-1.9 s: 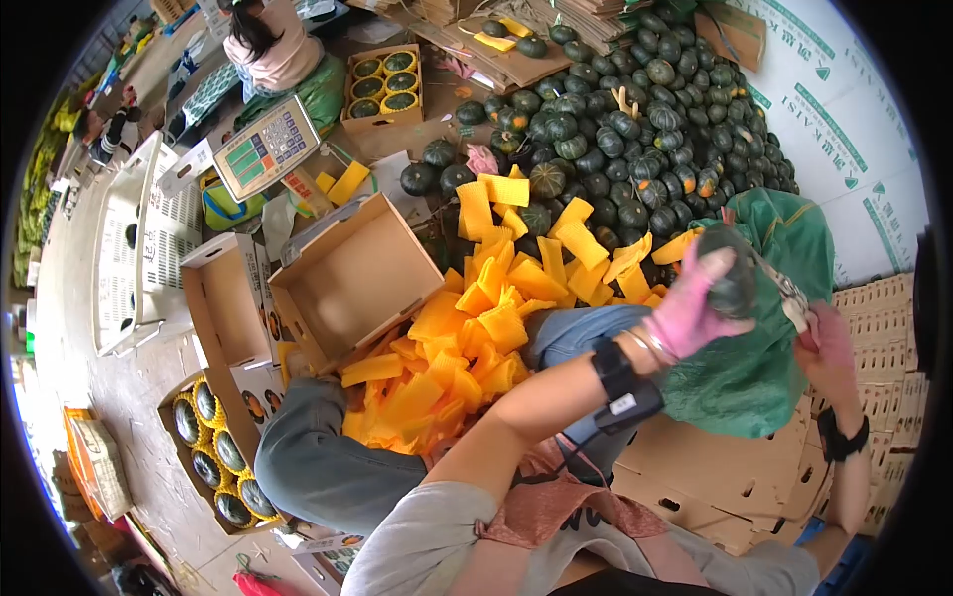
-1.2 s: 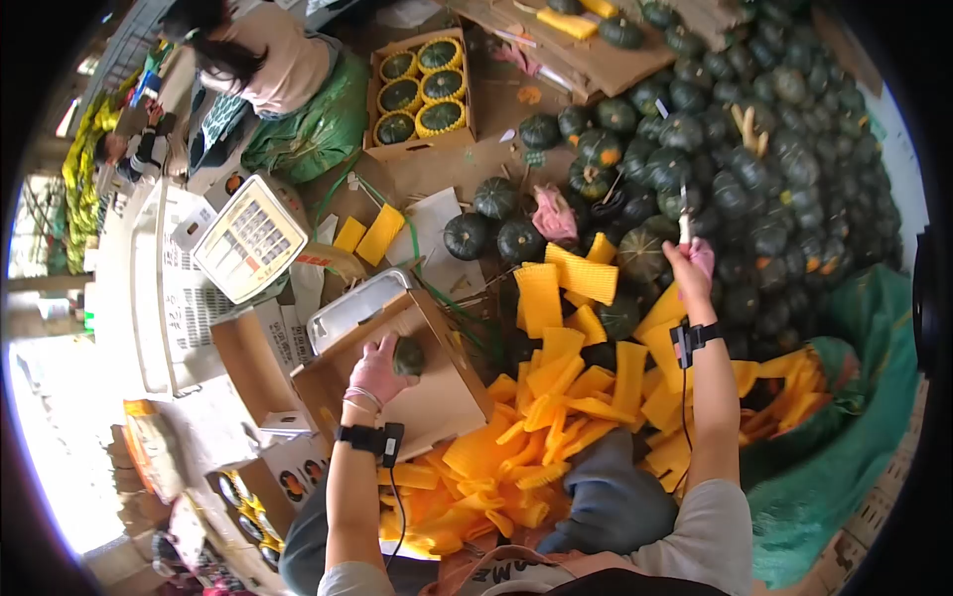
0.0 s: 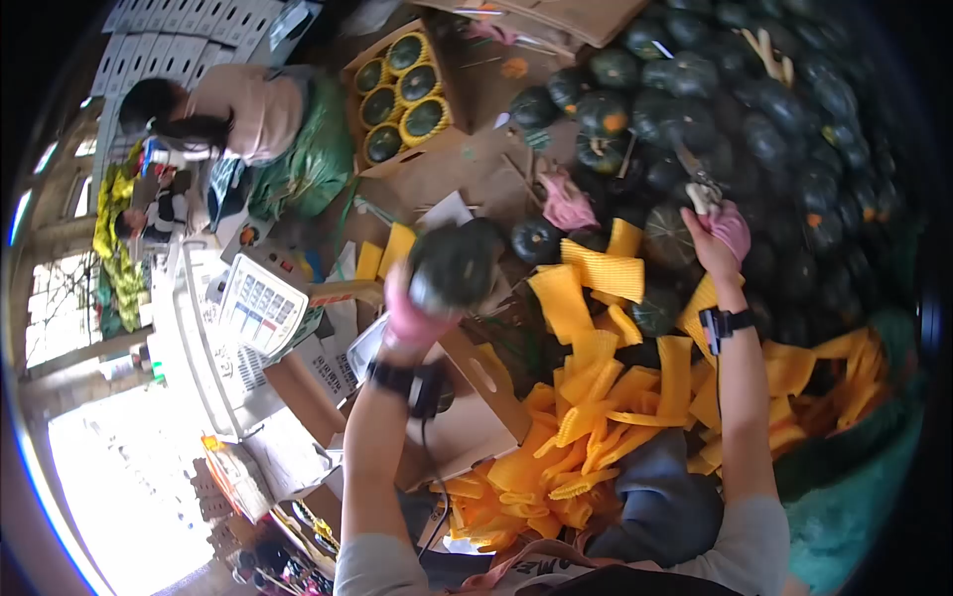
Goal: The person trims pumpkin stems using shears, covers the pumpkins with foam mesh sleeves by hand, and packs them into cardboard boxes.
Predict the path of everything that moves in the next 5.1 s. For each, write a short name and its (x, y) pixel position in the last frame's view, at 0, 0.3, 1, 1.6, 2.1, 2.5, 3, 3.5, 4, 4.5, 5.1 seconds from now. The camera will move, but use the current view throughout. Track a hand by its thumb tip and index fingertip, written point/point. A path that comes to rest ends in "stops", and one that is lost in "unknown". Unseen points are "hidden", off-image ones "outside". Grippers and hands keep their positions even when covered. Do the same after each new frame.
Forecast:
pink-handled pruning shears: (701, 194) (738, 195) (648, 115) (687, 126) (609, 100) (617, 88) (590, 270) (690, 147) (594, 69) (602, 76) (588, 60)
dark green pumpkin: (454, 265) (464, 440) (475, 421) stops
dark green pumpkin with pale ribs: hidden hidden hidden hidden hidden hidden (512, 361) (389, 404) (397, 399) (398, 401) (410, 383)
left hand: (412, 263)/(463, 232) (480, 465)/(468, 418) (455, 413)/(455, 394) (525, 396)/(531, 374) (555, 411)/(563, 391) (532, 399)/(535, 371) (485, 378)/(495, 335) (401, 412)/(376, 401) (423, 434)/(383, 406) (426, 435)/(388, 407) (407, 403)/(407, 400)
right hand: (685, 207)/(709, 213) (712, 207)/(726, 221) (636, 151)/(648, 135) (669, 142)/(680, 137) (630, 100)/(640, 98) (633, 104)/(646, 89) (580, 332)/(588, 273) (660, 183)/(669, 160) (619, 74)/(610, 62) (617, 76)/(612, 61) (599, 86)/(605, 57)

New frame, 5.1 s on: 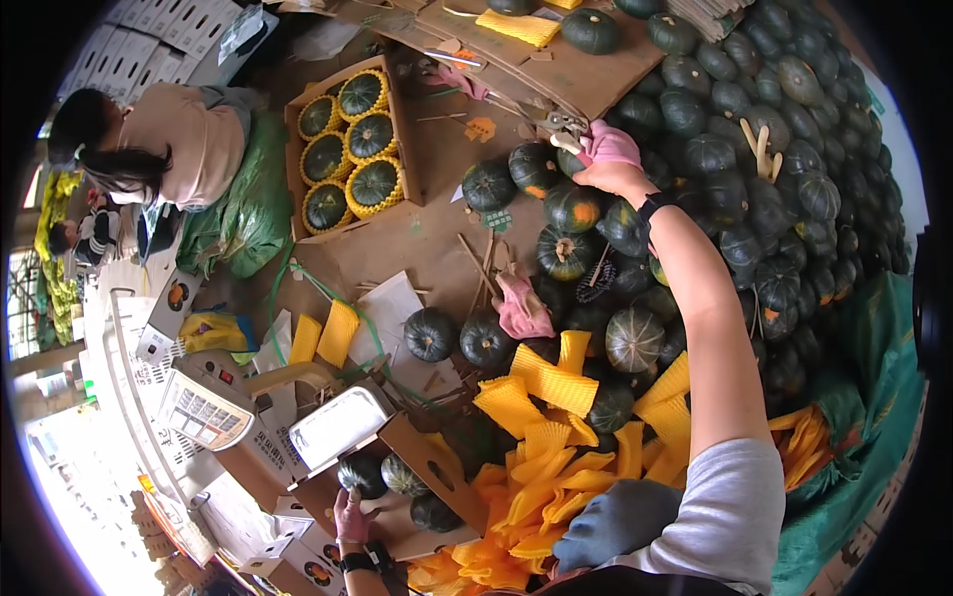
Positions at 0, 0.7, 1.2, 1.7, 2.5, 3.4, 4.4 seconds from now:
pink-handled pruning shears: (567, 134) (500, 483) (508, 427) (508, 404) (652, 268) (633, 276) (633, 276)
dark green pumpkin: (578, 158) (443, 444) (415, 489) (371, 523) (382, 515) stops
dark green pumpkin: (590, 30) (590, 30) (590, 30) (590, 30) (590, 30) (588, 30) (620, 424)
left hand: (360, 492)/(358, 485) (404, 461)/(427, 403) (359, 505)/(399, 435) (359, 538)/(340, 500) (396, 415)/(370, 381) (537, 314)/(507, 290) (536, 313)/(501, 282)
right hand: (579, 171)/(591, 139) (489, 458)/(485, 437) (516, 463)/(502, 423) (528, 421)/(542, 416) (672, 280)/(678, 251) (608, 13)/(613, 26) (616, 152)/(617, 133)

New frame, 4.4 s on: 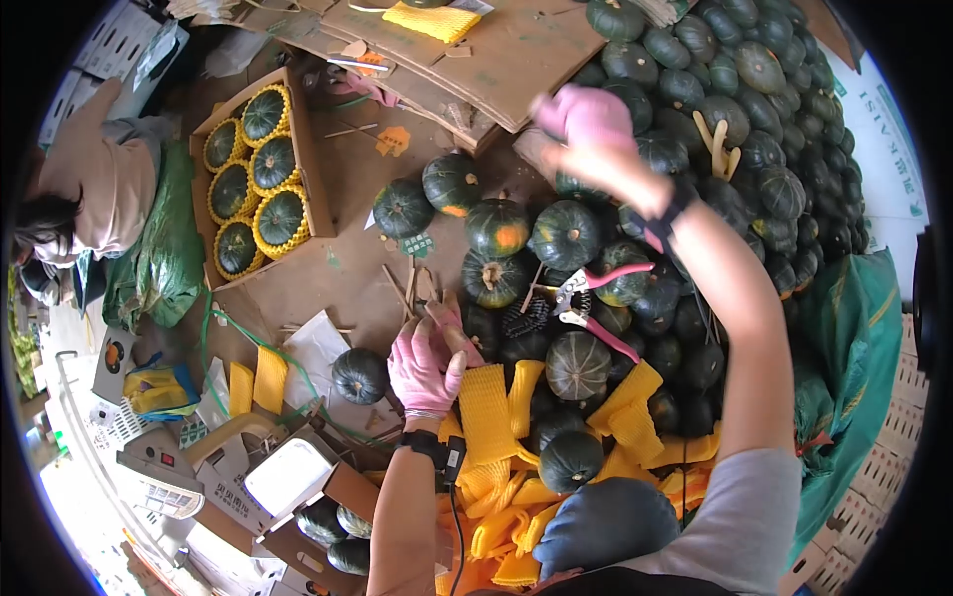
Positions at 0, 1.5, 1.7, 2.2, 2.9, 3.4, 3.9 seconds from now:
pink-handled pruning shears: (575, 298) (575, 298) (575, 298) (587, 302) (639, 469) (636, 471) (623, 471)
dark green pumpkin: (570, 460) (404, 594) (330, 578) (301, 530) (298, 540) stops
green pumpkin with an orange spot: (581, 168) (594, 453) stops
left hand: (466, 351)/(425, 320) outside/(383, 584) outside/(315, 579) (305, 540)/(286, 531) (369, 578)/(324, 584) (365, 532)/(341, 516) (376, 527)/(344, 514)
right hand: (548, 162)/(549, 141) (629, 374)/(635, 340) (621, 331)/(613, 282) (616, 316)/(617, 293) (612, 490)/(621, 478) (608, 497)/(614, 480) (594, 500)/(602, 482)

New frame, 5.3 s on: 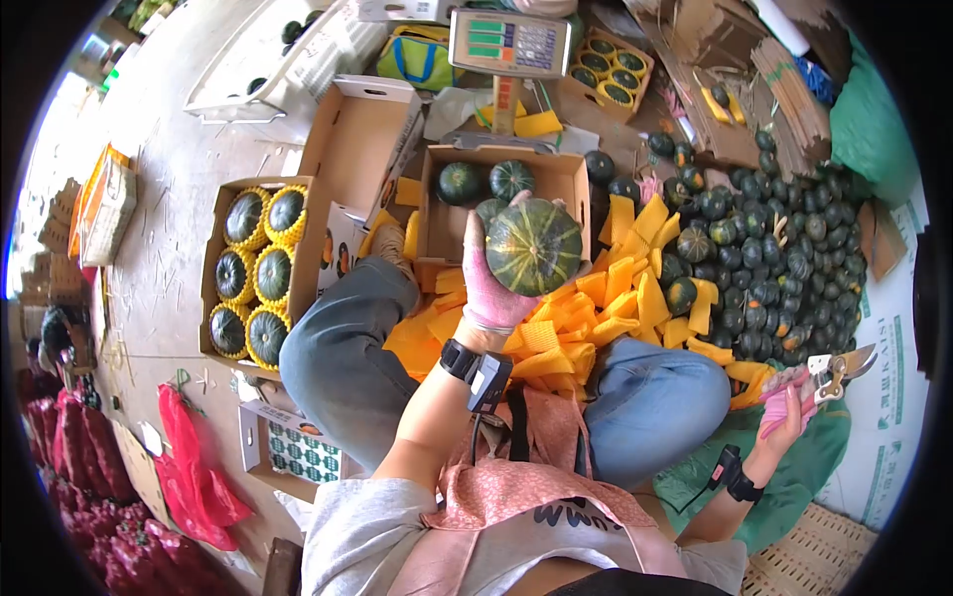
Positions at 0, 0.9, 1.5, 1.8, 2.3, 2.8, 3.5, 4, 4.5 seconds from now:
pink-handled pruning shears: (822, 377) (726, 324) (816, 335) (747, 267) (709, 294) (722, 264) (749, 249) (773, 308) (718, 245)
green pumpkin with yellow streaks: (533, 246) (351, 183) hidden hidden hidden hidden hidden hidden hidden
green pumpkin with an orange spot: (681, 294) (681, 294) (681, 294) (681, 294) (687, 309) (685, 265) (548, 192) (558, 185) (558, 185)
left hand: (470, 214)/(533, 192) (363, 168)/(365, 161) (561, 261)/(569, 264) (578, 288)/(579, 281) (571, 303)/(564, 293) (631, 303)/(617, 260) (559, 179)/(536, 177) (552, 212)/(538, 187) (564, 249)/(544, 224)
right hand: (789, 384)/(801, 365) (723, 330)/(705, 326) (791, 353)/(790, 338) (723, 283)/(731, 285) (683, 304)/(701, 296) (687, 267)/(700, 261) (723, 275)/(720, 253) (758, 317)/(757, 310) (701, 239)/(705, 250)

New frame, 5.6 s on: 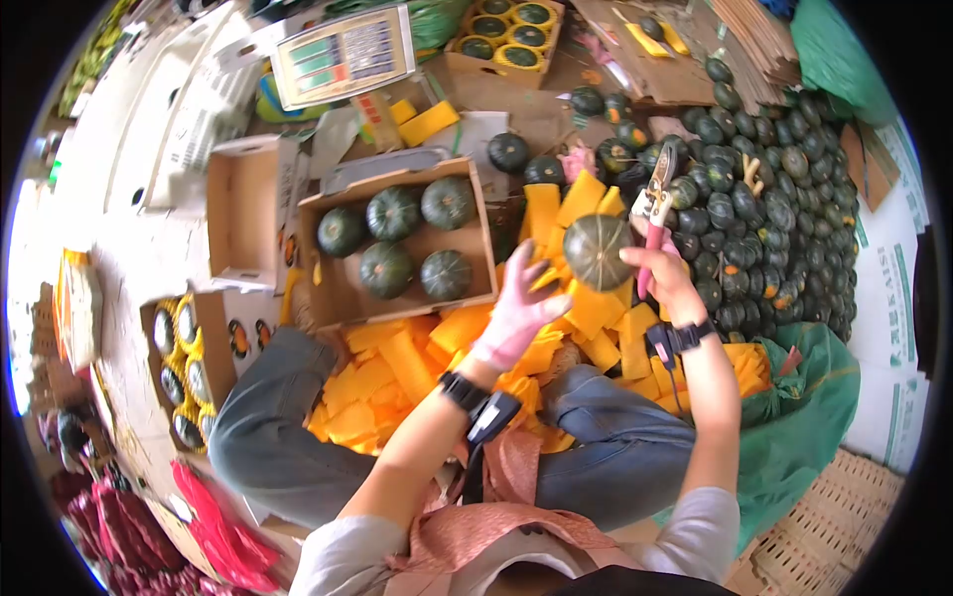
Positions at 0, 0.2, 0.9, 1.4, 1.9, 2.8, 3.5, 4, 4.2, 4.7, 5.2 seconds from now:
pink-handled pruning shears: (654, 209) (618, 275) (710, 338) (657, 321) (635, 299) (625, 294) stops
brownish striped pumpkin: (600, 250) (494, 304) (340, 287) (349, 295) stops
yellow foam mesh sleeve: hidden hidden hidden hidden hidden (513, 310) (419, 465) (411, 433) (428, 489) (438, 490) (424, 447)
left hand: (566, 297)/(531, 243) (483, 301)/(494, 265) (355, 285)/(324, 264) (324, 280)/(314, 250) (334, 354)/(313, 332) (422, 319)/(424, 278) (422, 447)/(429, 433) (393, 419)/(406, 421) (410, 471)/(421, 467) (439, 475)/(426, 465) (405, 426)/(429, 424)
right hand: (626, 251)/(632, 216) (606, 342)/(604, 262) (684, 391)/(670, 337) (643, 334)/(636, 329) (608, 295)/(604, 307) (513, 315)/(517, 314) (482, 446)/(452, 384) (473, 405)/(458, 377) (484, 446)/(475, 397) (491, 428)/(464, 397) (491, 407)/(455, 396)

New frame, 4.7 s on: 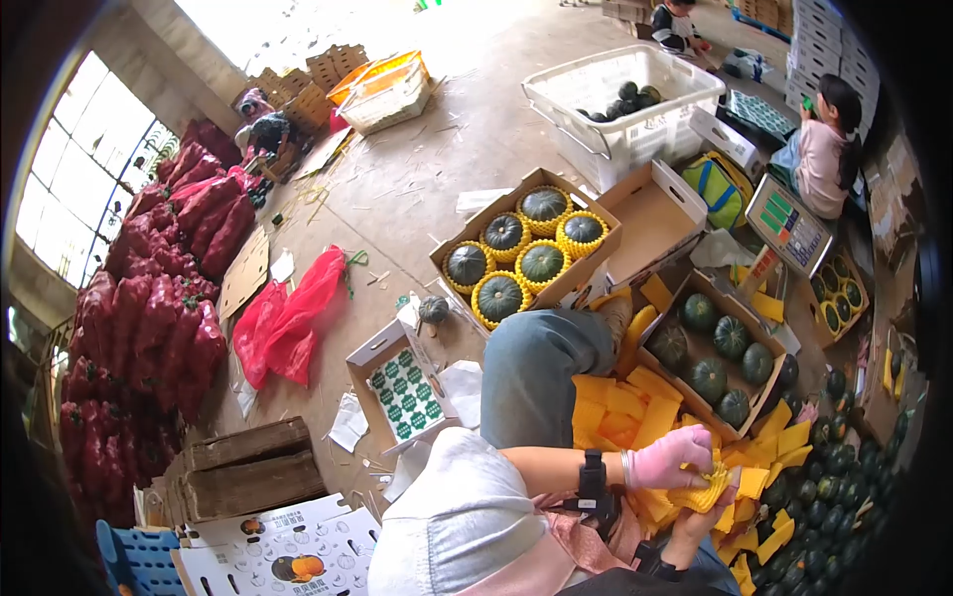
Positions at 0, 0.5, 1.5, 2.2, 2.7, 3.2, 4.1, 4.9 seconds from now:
dark green pumpkin: (707, 378) (707, 378) (743, 387) (754, 393) (755, 394) (723, 366) (706, 371) (706, 371)
yellow foam mesh sleeve: (700, 487) (720, 454) (748, 382) (765, 383) (765, 388) (727, 366) (706, 372) (706, 372)
yellow foam mesh sleeve: hidden hidden hidden hidden hidden hidden (733, 454) (717, 478)
left hand: (699, 482)/(702, 470) (701, 440)/(692, 457) (735, 373)/(735, 373) (749, 360)/(748, 356) (750, 390)/(758, 380) (719, 353)/(716, 348) (728, 471)/(721, 460) (714, 459)/(708, 465)
right hand: (724, 486)/(725, 459) (746, 471)/(736, 450) (750, 395)/(751, 397) (776, 400)/(779, 402) (754, 413)/(765, 402) (735, 383)/(735, 373) (765, 495)/(748, 460) (734, 488)/(746, 465)

